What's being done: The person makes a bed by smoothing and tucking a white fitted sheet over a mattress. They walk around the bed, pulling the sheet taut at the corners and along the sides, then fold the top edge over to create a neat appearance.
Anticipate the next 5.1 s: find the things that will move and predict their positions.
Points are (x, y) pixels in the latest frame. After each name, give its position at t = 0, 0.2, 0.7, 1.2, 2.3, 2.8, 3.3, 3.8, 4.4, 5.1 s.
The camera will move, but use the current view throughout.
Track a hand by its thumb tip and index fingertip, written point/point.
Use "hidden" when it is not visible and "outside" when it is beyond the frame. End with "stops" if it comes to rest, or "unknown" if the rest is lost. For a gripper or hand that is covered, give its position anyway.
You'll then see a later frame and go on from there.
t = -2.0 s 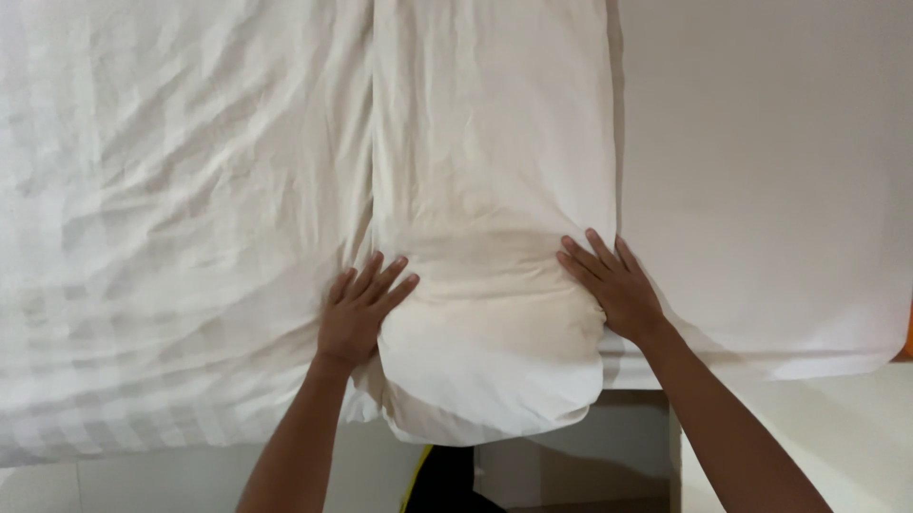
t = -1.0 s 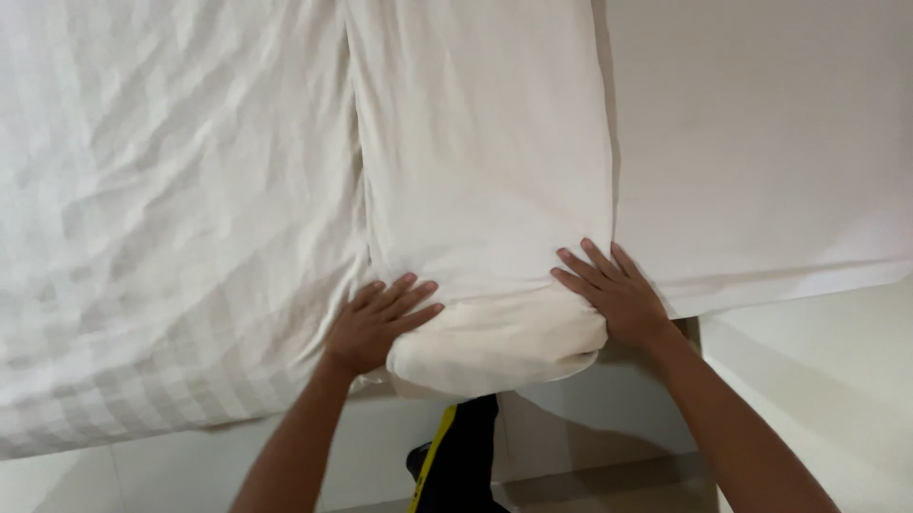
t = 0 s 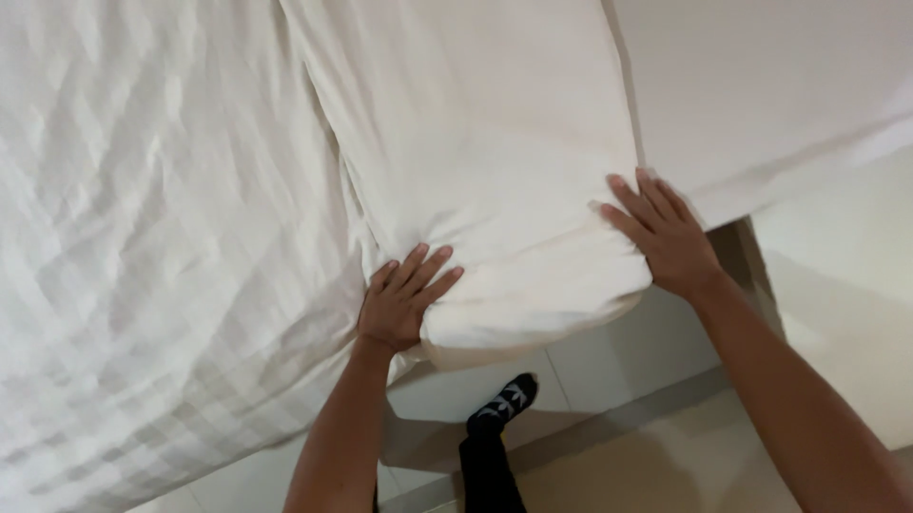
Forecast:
white striped duvet: (278, 207) (265, 204) (254, 193) (283, 176) (363, 148) (363, 148) outside stops
left hand: (438, 299)/(458, 269) (417, 288)/(442, 261) (399, 292)/(434, 274) (502, 279)/(522, 262) (561, 270)/(573, 273) (564, 275)/(584, 257) (484, 337)/(511, 293) (369, 329)/(382, 290) (185, 293)/(190, 236) outside
right hand: (627, 240)/(605, 203) (610, 257)/(608, 218) (580, 311)/(597, 265) (596, 289)/(601, 263) (578, 332)/(594, 309) (597, 336)/(603, 330) (542, 333)/(561, 295) (501, 341)/(533, 302) (421, 328)/(452, 272) outside

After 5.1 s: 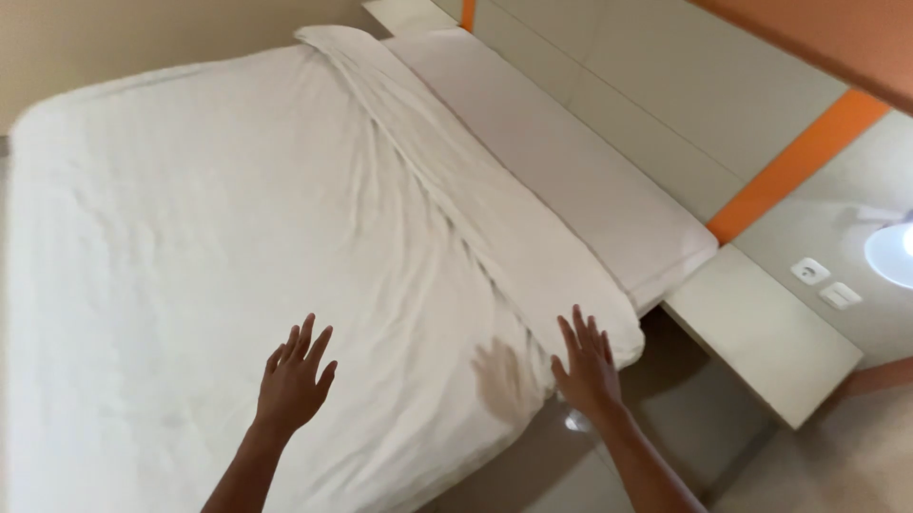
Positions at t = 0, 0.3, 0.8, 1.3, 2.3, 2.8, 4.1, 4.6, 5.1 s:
left hand: (332, 364)/(328, 328) (223, 403)/(211, 361) (29, 440)/(8, 395) outside outside outside outside outside outside
right hand: (554, 358)/(560, 316) (520, 372)/(527, 326) (380, 357)/(387, 311) (208, 362)/(210, 314) outside outside outside (0, 52)/(12, 25) (34, 19)/outside

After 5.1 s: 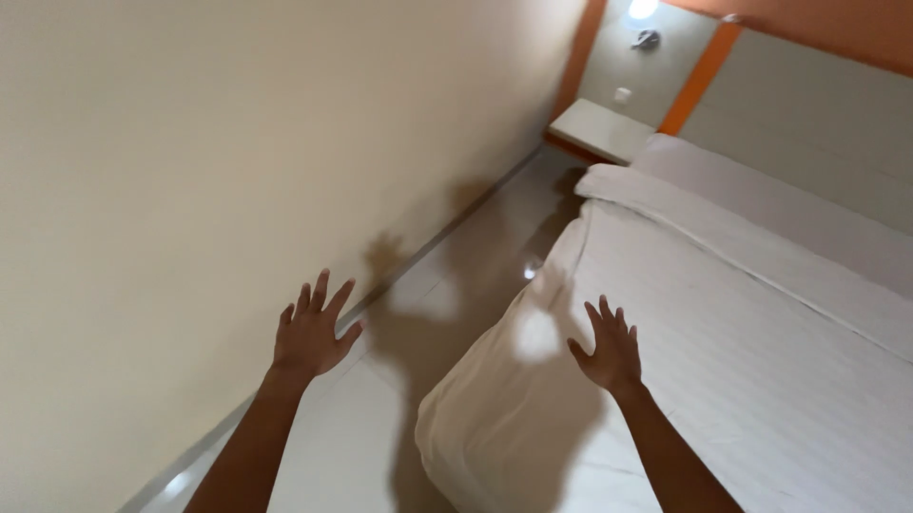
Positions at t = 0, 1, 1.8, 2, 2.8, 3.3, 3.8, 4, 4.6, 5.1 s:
white striped duvet: (699, 370) (699, 370) (699, 370) (699, 370) (720, 451) (707, 438) (696, 423) (692, 423) (687, 413) (687, 410)
left hand: (361, 325)/(349, 281) (481, 183)/(489, 153) (527, 234)/(536, 224) (537, 271)/(548, 262) (585, 292)/(600, 292) (575, 291)/(593, 292) (575, 304)/(600, 288) (583, 319)/(599, 322) (576, 305)/(588, 313) (557, 310)/(582, 315)
right hand: (569, 340)/(589, 301) (616, 274)/(647, 256) (570, 300)/(595, 295) (566, 320)/(595, 318) (576, 329)/(602, 314) (568, 325)/(597, 312) (576, 359)/(605, 341) (571, 347)/(599, 331) (571, 366)/(609, 353) (555, 347)/(582, 339)

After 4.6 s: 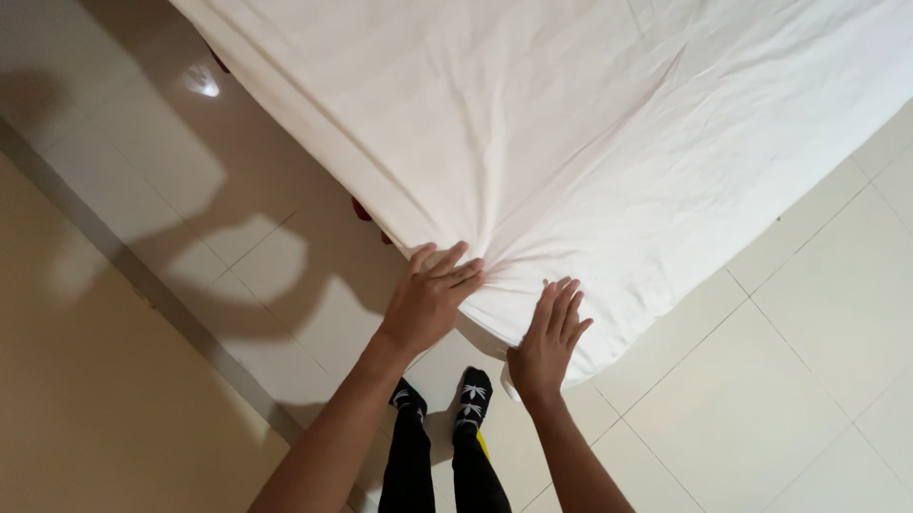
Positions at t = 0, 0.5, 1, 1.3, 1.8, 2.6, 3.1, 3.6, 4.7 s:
white striped duvet: (549, 121) (551, 118) (641, 6) stops
left hand: (454, 289)/(480, 277) (427, 299)/(459, 267) (326, 301)/(330, 252) (106, 268)/(85, 195) outside outside outside outside outside
right hand: (530, 336)/(554, 282) (490, 341)/(502, 298) (478, 351)/(513, 296) (454, 318)/(490, 255) (461, 169)/(517, 89) outside outside outside outside

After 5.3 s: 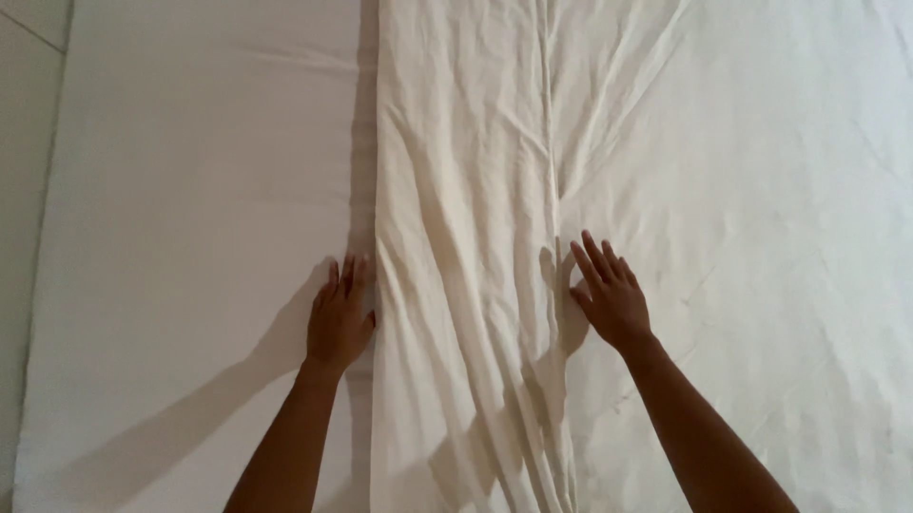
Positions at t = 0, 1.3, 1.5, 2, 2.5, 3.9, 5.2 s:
white striped duvet: (656, 228) (652, 252) (646, 251) (630, 255) (609, 241) (521, 220) (443, 227)
left hand: (372, 314)/(362, 256) (389, 341)/(431, 316) (383, 364)/(432, 344) (364, 388)/(408, 357) (346, 391)/(381, 357) (282, 442)/(320, 404) outside/(214, 495)
right hand: (574, 291)/(575, 243) (582, 327)/(549, 300) (564, 344)/(526, 323) (567, 352)/(526, 334) (539, 350)/(503, 320) (488, 389)/(432, 339) (438, 367)/(397, 327)

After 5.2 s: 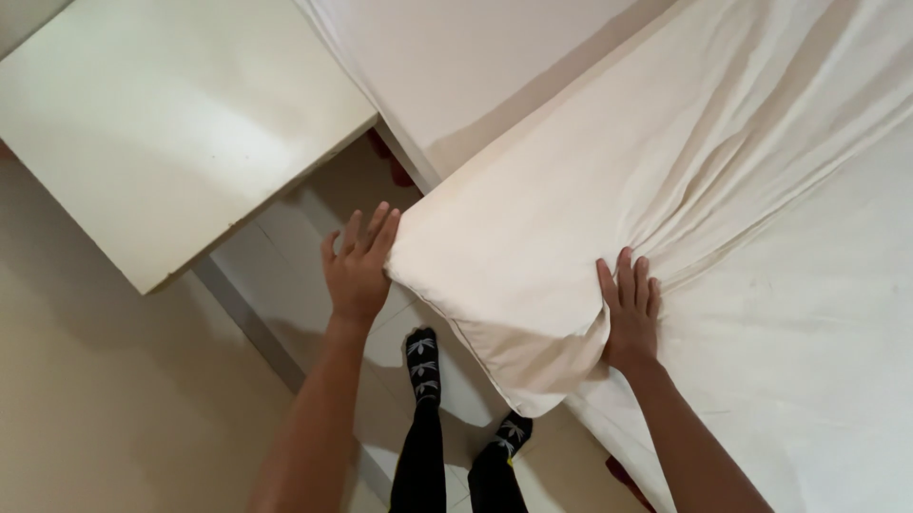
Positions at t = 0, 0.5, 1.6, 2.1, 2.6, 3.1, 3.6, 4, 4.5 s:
white striped duvet: (713, 235) (743, 249) (820, 289) (818, 257) (786, 245) (804, 260) outside stops
left hand: (384, 242)/(393, 212) (484, 292)/(472, 251) (558, 375)/(547, 323) (520, 244)/(513, 197) (507, 248)/(503, 204) (455, 295)/(471, 236) (434, 316)/(450, 252) (466, 381)/(482, 296) outside
right hand: (587, 329)/(603, 260) (593, 329)/(600, 264) (608, 341)/(601, 290) (565, 262)/(590, 224) (551, 252)/(575, 222) (509, 303)/(525, 256) (536, 348)/(532, 296) (710, 448)/(741, 379) outside

